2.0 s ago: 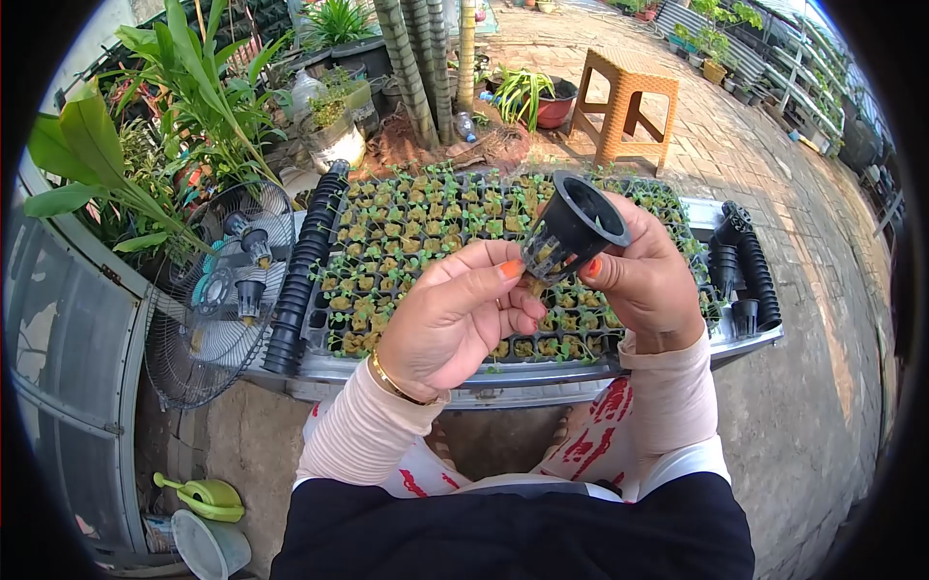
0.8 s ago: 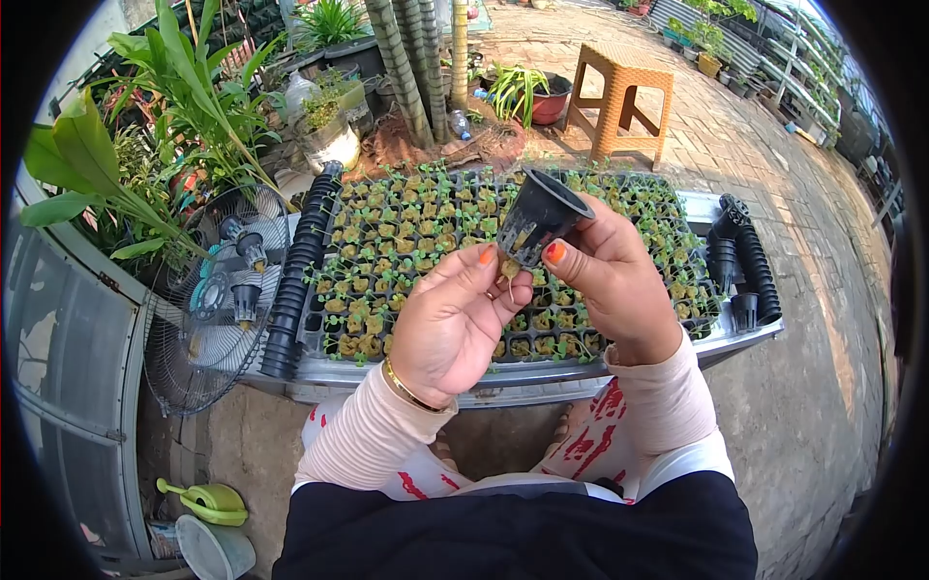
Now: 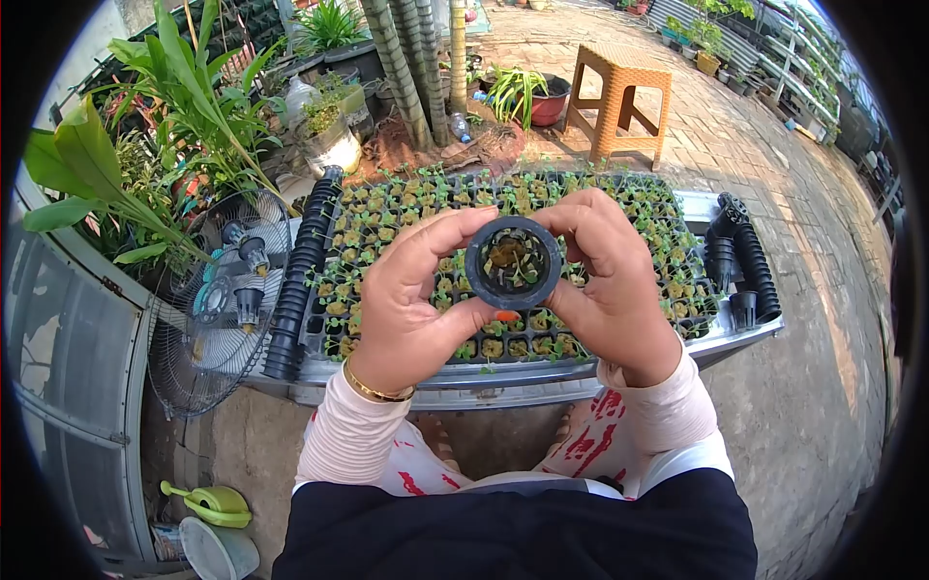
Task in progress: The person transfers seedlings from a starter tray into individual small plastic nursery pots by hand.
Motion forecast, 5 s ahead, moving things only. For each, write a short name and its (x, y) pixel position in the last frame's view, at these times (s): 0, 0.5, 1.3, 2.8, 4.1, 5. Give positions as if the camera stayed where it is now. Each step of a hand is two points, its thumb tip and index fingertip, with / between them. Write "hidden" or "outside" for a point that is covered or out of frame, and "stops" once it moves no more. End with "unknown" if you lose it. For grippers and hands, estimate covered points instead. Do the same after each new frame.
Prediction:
black net pot with seedling: (512, 264) (508, 271) (444, 225) (459, 235) (367, 212) (214, 258)
left hand: (507, 303)/(482, 212) (494, 293)/(481, 227) (413, 231)/(444, 218) (460, 247)/(448, 214) (356, 208)/(366, 192) (211, 248)/(218, 254)
right hand: (539, 276)/(538, 229) (544, 284)/(529, 225) (529, 272)/(529, 253) (494, 283)/(503, 275) (536, 265)/(539, 250) (211, 255)/(225, 263)

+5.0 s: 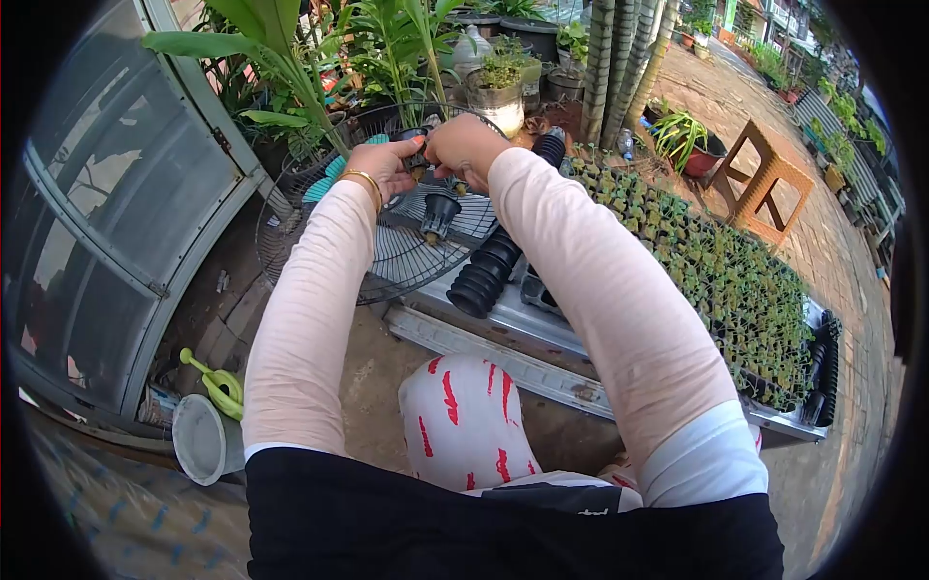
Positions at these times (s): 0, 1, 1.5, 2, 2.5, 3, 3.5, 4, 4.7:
black slotted net pot: hidden hidden hidden (813, 412) (847, 386) (817, 365) (766, 286) (516, 205) (459, 200)
thin wooden stick: hidden hidden hidden hidden hidden hidden (718, 230) (682, 240) (573, 207)
left hand: (420, 139)/(416, 150) (514, 229)/(509, 206) (794, 322)/(803, 298) (818, 408)/(827, 390) (838, 393)/(850, 341) (793, 381)/(835, 307) (724, 304)/(729, 157) (517, 230)/(481, 136) (456, 187)/(461, 178)
right hand: (416, 147)/(426, 162) (553, 191)/(558, 180) (830, 318)/(835, 315) (799, 416)/(813, 418) (837, 406)/(846, 407) (840, 385)/(844, 365) (731, 243)/(737, 231) (678, 169)/(636, 213) (575, 190)/(569, 191)

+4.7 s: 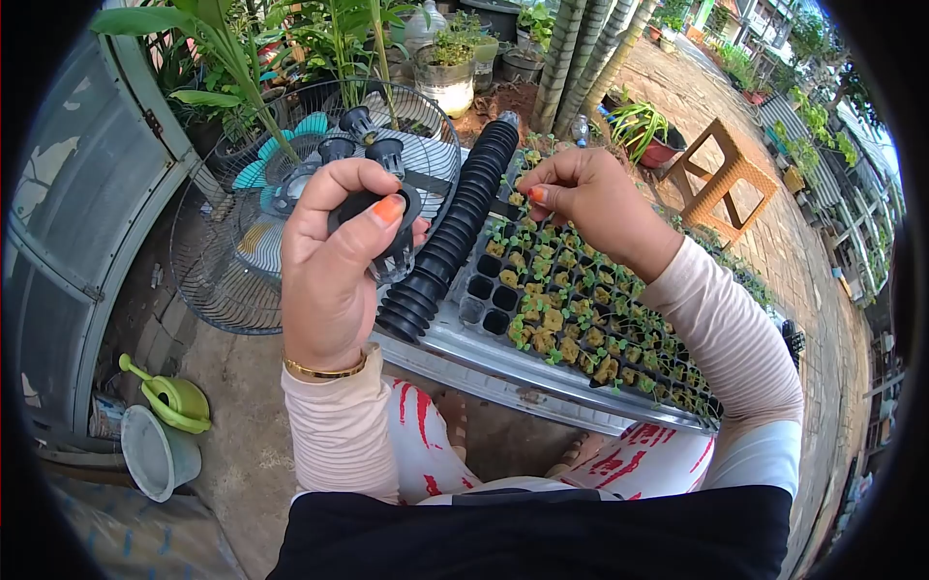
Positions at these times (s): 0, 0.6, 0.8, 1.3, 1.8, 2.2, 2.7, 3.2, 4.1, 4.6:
black slotted net pot: (377, 232) (389, 226) (397, 230) hidden hidden hidden hidden hidden hidden hidden
thin wooden stick: (528, 212) (497, 215) (495, 214) (497, 214) (502, 206) (508, 205) (514, 187) (556, 148) (512, 223) (510, 211)
left hand: (378, 204)/(387, 186) (418, 223)/(423, 203) (420, 233)/(427, 209) (457, 238)/(461, 222) (463, 258)/(471, 237) (465, 242)/(479, 233) (478, 246)/(479, 235) (475, 236)/(476, 223) (469, 247)/(487, 231) (478, 250)/(482, 239)
right hand: (531, 192)/(524, 192) (520, 212)/(510, 205) (518, 222)/(510, 215) (517, 212)/(509, 213) (520, 200)/(515, 203) (523, 197)/(518, 200) (528, 190)/(522, 192) (574, 147)/(560, 144) (520, 212)/(513, 207) (520, 209)/(513, 207)

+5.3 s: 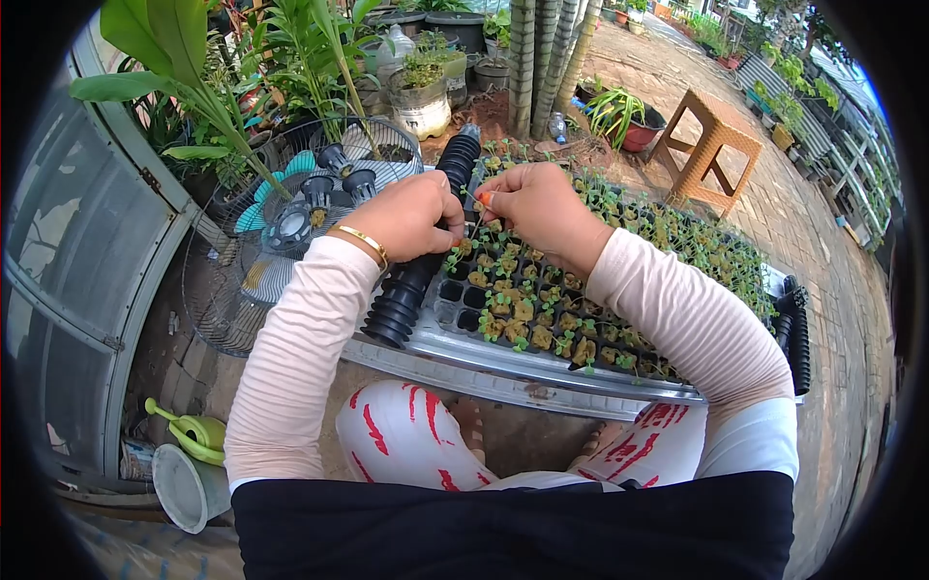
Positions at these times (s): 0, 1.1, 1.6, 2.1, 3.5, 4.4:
black slotted net pot: hidden (622, 202) (636, 181) (649, 227) (657, 235) (658, 230)
seedling in rockwool plug: (460, 249) (697, 178) (767, 249) (745, 281) (742, 287) (721, 283)
left hand: (447, 243)/(450, 234) (651, 154)/(654, 162) (615, 160)/(630, 158) (622, 206)/(645, 207) (624, 218)/(655, 209) (641, 217)/(652, 208)
right hand: (483, 198)/(480, 202) (688, 195)/(683, 166) (749, 267)/(768, 243) (726, 289)/(760, 277) (724, 300)/(734, 269) (724, 267)/(700, 251)

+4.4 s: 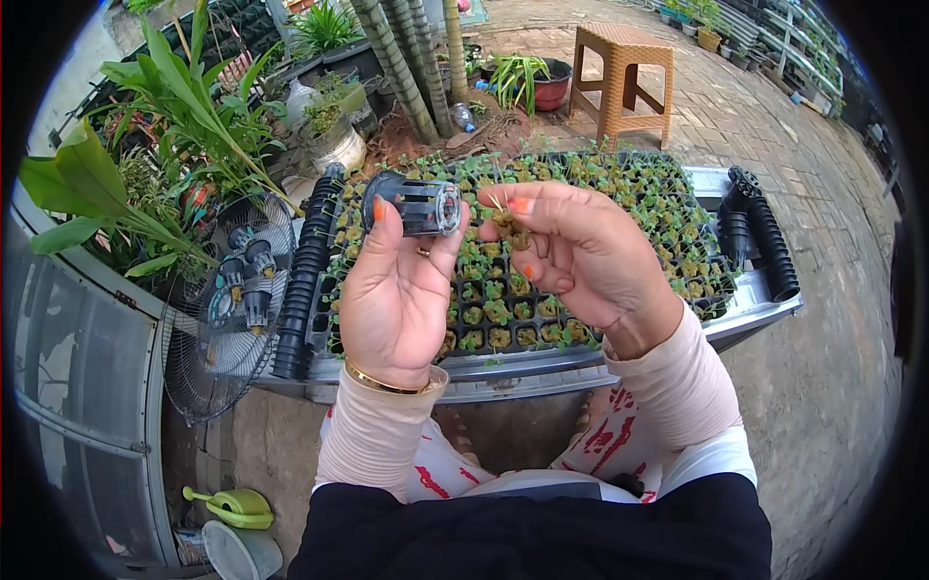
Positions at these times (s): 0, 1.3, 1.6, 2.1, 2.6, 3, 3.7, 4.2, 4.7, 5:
black slotted net pot: (414, 206) (400, 212) (397, 211) (391, 210) (402, 208) (407, 206) (414, 206) (410, 209) (383, 212) (377, 214)
seedling in rockwool plug: (509, 226) (466, 200) (443, 208) (444, 220) (453, 222) (464, 221) (467, 209) (461, 214) (446, 213) (437, 208)
left hand: (374, 207)/(399, 187) (354, 214)/(385, 198) (355, 213)/(384, 197) (352, 213)/(380, 194) (362, 213)/(390, 185) (368, 212)/(395, 186) (386, 213)/(397, 180) (368, 217)/(396, 193) (352, 211)/(370, 194) (348, 214)/(360, 196)
right hand: (522, 203)/(493, 198) (478, 209)/(488, 201) (466, 218)/(479, 207) (467, 238)/(471, 219) (487, 230)/(481, 215) (487, 226)/(483, 201) (494, 216)/(496, 207) (454, 222)/(487, 206) (437, 232)/(437, 195) (430, 228)/(430, 199)

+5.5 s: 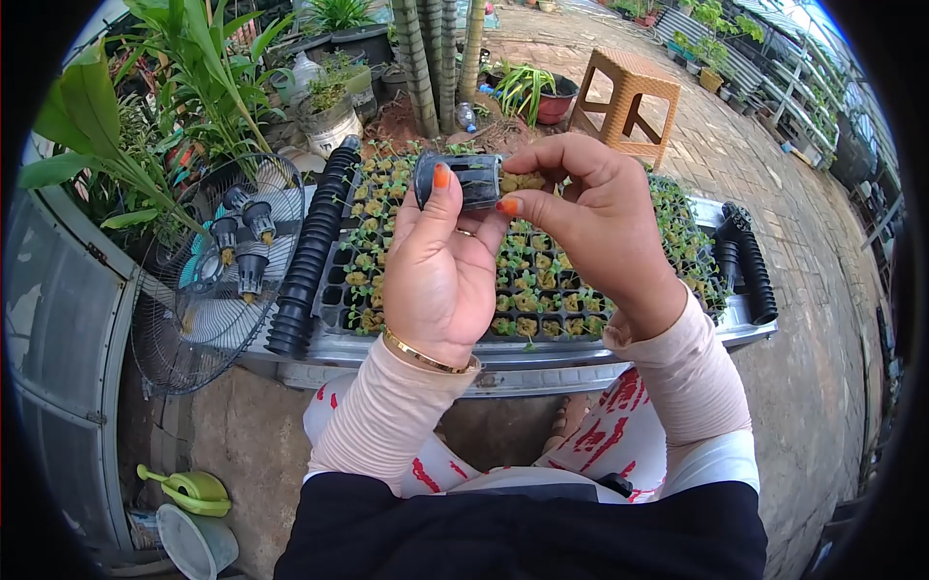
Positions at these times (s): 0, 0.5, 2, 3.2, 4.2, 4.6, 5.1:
black slotted net pot: (459, 181) (465, 180) (463, 175) (467, 176) (490, 179) (464, 173) (465, 177)
seedling in rockwool plug: (518, 181) (512, 179) (516, 179) (514, 188) (537, 199) (510, 187) (516, 190)
left hand: (433, 174)/(451, 163) (442, 171)/(460, 159) (445, 167)/(456, 153) (452, 169)/(457, 157) (494, 188)/(436, 140) (432, 170)/(462, 156) (439, 169)/(463, 160)
right hand: (513, 200)/(513, 168) (528, 195)/(529, 174) (528, 187)/(516, 131) (530, 189)/(535, 109) (549, 200)/(554, 117) (574, 185)/(579, 111) (539, 213)/(544, 171)

